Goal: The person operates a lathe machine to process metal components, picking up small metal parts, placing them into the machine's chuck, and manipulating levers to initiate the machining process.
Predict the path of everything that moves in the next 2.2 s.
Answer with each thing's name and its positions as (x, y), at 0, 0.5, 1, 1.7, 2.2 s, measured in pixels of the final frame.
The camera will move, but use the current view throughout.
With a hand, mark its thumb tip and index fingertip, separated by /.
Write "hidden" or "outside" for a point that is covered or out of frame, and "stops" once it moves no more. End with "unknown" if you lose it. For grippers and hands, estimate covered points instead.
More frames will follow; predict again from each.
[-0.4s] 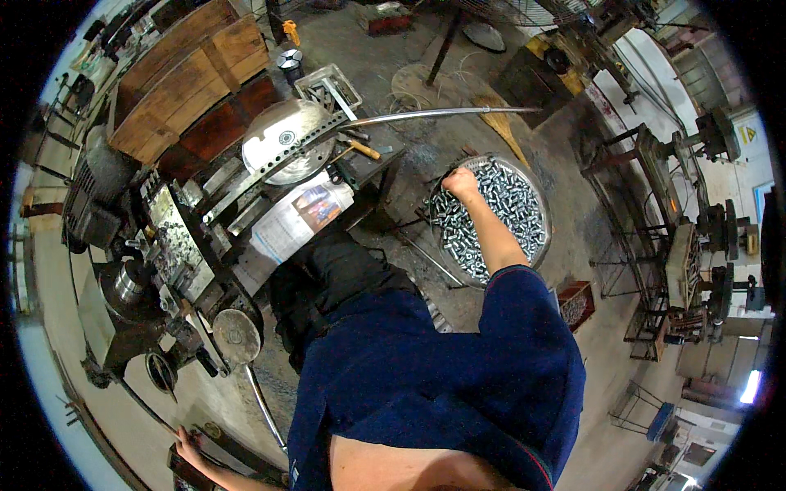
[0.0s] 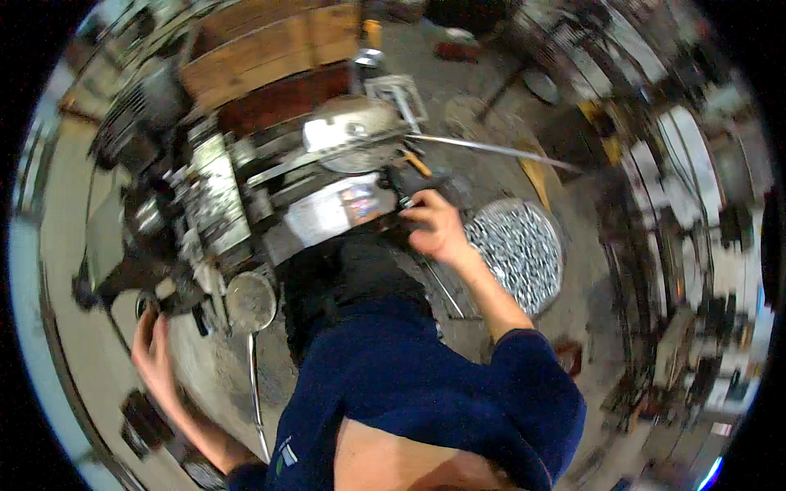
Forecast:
small metal cylindrical part: (407, 203) (243, 273) hidden hidden (162, 208)
long curved metal lever: (122, 338) (122, 338) (122, 338) (149, 368) (137, 381)
left hand: (166, 319)/(158, 309) (231, 272)/(239, 283) (150, 306)/(144, 292) (170, 407)/(163, 405) (164, 353)/(154, 351)
right hand: (417, 237)/(410, 216) (272, 301)/(247, 287) (201, 222)/(193, 213) (196, 205)/(193, 196) (211, 201)/(193, 190)

